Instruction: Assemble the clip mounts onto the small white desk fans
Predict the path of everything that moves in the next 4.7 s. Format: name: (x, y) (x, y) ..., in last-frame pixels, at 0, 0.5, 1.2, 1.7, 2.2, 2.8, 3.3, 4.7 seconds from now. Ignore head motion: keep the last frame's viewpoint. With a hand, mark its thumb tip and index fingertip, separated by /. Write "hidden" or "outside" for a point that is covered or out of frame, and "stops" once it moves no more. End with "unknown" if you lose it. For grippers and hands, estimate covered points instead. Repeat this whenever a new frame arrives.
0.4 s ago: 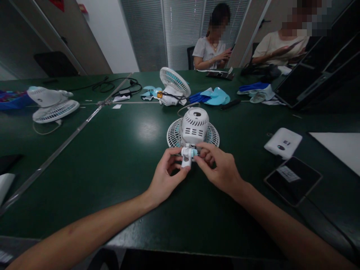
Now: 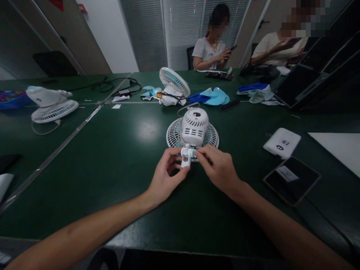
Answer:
small white desk fan: (193, 130) (193, 131) (193, 130) (193, 130) (193, 131) (166, 125) (105, 109) (119, 108)
white plastic clip mount arm: (186, 157) (186, 158) (185, 158) (186, 158) (186, 159) (141, 130) (87, 124) (110, 123)
light blue knob screw: (193, 153) (194, 153) (193, 153) (194, 153) (194, 154) (141, 122) (89, 119) (131, 127)
left hand: (189, 168)/(184, 154) (190, 168)/(185, 154) (189, 168)/(184, 154) (189, 168)/(184, 154) (189, 169)/(184, 155) (145, 125)/(145, 120) (97, 123)/(87, 116) (116, 122)/(115, 126)
right hand: (197, 155)/(197, 155) (198, 154)/(196, 154) (200, 158)/(197, 155) (198, 159)/(197, 157) (198, 154)/(198, 157) (205, 152)/(201, 157) (205, 155)/(200, 159) (200, 160)/(195, 164)

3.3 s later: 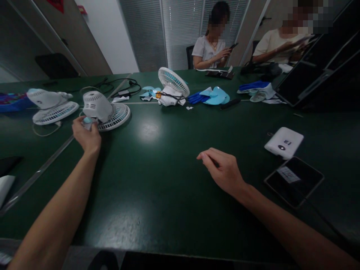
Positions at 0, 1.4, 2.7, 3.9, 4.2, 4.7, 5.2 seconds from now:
small white desk fan: (103, 110) (117, 109) (207, 142) stops
white plastic clip mount arm: (85, 125) (109, 124) (170, 164) (176, 154) (176, 157) stops
light blue knob screw: (87, 120) (130, 128) (187, 176) (187, 168) (189, 167) (191, 166) (191, 162)
left hand: (95, 124)/(85, 117) (115, 122)/(113, 127) (173, 172)/(174, 166) (181, 159)/(180, 153) (182, 162)/(181, 157) stops
right hand: (203, 156)/(198, 160) (198, 161)/(194, 165) (190, 178)/(186, 173) (194, 169)/(189, 167) (196, 166)/(192, 165) (197, 166)/(194, 166) (197, 162)/(194, 159)

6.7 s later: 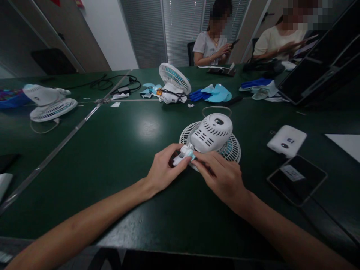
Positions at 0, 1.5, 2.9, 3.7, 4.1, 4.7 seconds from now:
small white desk fan: (211, 138) (211, 139) (211, 139) (211, 138) (212, 138) (151, 115)
white plastic clip mount arm: (182, 156) (184, 157) (184, 157) (185, 157) (186, 163) (125, 124)
light blue knob screw: (191, 155) (193, 157) (193, 157) (193, 158) (194, 160) (125, 118)
left hand: (189, 159)/(187, 150) (188, 160)/(188, 153) (188, 161)/(187, 154) (187, 161)/(187, 154) (191, 169)/(195, 152) (132, 123)/(129, 116)
right hand: (197, 163)/(194, 156) (199, 164)/(200, 166) (205, 166)/(196, 161) (205, 163)/(199, 159) (201, 167)/(203, 169) (203, 167)/(208, 173)

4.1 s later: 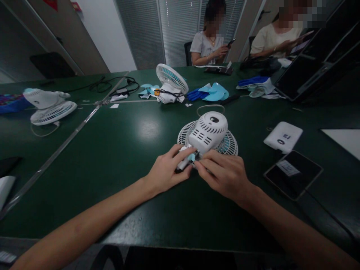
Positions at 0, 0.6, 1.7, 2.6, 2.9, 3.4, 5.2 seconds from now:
small white desk fan: (208, 136) (149, 116) (113, 109) (162, 116) (195, 133) (209, 140) (209, 140)
white plastic clip mount arm: (183, 160) (124, 125) (101, 120) (147, 135) hidden hidden (175, 156)
light blue knob screw: (192, 157) (124, 119) hidden (155, 143) (155, 143) hidden hidden
left hand: (189, 166)/(193, 150) (130, 124)/(127, 117) (112, 122)/(98, 112) (152, 130)/(150, 133) (179, 150)/(179, 151) (181, 157)/(184, 153) (182, 160)/(182, 151)
right hand: (198, 165)/(200, 167) (200, 164)/(205, 170) (198, 164)/(202, 171) (195, 167)/(191, 164) (187, 177)/(181, 163) (181, 183)/(180, 177) (223, 251)/(215, 253)

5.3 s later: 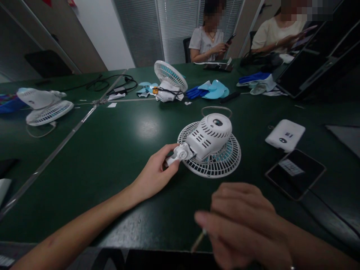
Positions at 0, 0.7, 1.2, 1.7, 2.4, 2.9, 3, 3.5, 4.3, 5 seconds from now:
white plastic clip mount arm: (177, 155) (179, 158) (180, 162) (179, 160) (182, 163) stops
light blue knob screw: (200, 237) (192, 162) (194, 164) (188, 159) (190, 161) (193, 163) (193, 162) (192, 161) (194, 165) (193, 165)
left hand: (181, 160)/(183, 149) (184, 163)/(184, 150) (186, 167)/(186, 157) (183, 165)/(186, 153) (185, 169)/(187, 155) (187, 172)/(188, 158) (187, 171)/(188, 157) (185, 169)/(187, 155) (185, 172)/(187, 157) (186, 174)/(188, 158)
right hand: (210, 222)/(200, 221) (197, 167)/(191, 160) (196, 168)/(191, 161) (198, 168)/(188, 158) (202, 170)/(193, 162) (199, 165)/(199, 165) (198, 167)/(197, 161) (199, 170)/(199, 165) (195, 170)/(196, 161) (202, 171)/(194, 165)

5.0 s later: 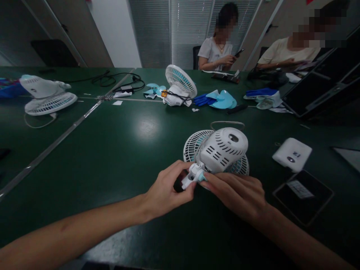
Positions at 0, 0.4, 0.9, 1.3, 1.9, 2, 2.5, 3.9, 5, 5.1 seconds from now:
small white desk fan: (219, 151) (220, 152) (219, 152) (220, 152) (219, 152) (219, 152) (190, 145) (126, 106) (207, 145) (207, 145)
white plastic clip mount arm: (190, 176) (192, 178) (191, 177) (190, 176) (190, 174) (188, 171) (160, 136) (110, 120) (180, 178) (180, 178)
light blue knob screw: (201, 176) (204, 178) (203, 177) (202, 175) (201, 173) (197, 172) (162, 132) (111, 150) (173, 190) (173, 190)
left hand: (194, 187)/(199, 169) (194, 187)/(198, 170) (193, 186)/(197, 168) (193, 186)/(197, 168) (193, 184)/(197, 167) (191, 180)/(194, 160) (163, 137)/(166, 131) (114, 118)/(111, 118) (170, 153)/(177, 153) (173, 157)/(177, 155)
right hand: (212, 185)/(206, 179) (218, 185)/(210, 180) (214, 183)/(210, 181) (216, 185)/(208, 181) (212, 182)/(209, 180) (208, 182)/(208, 182) (216, 186)/(212, 182) (213, 179)/(207, 176) (186, 210)/(169, 196) (186, 209)/(170, 196)

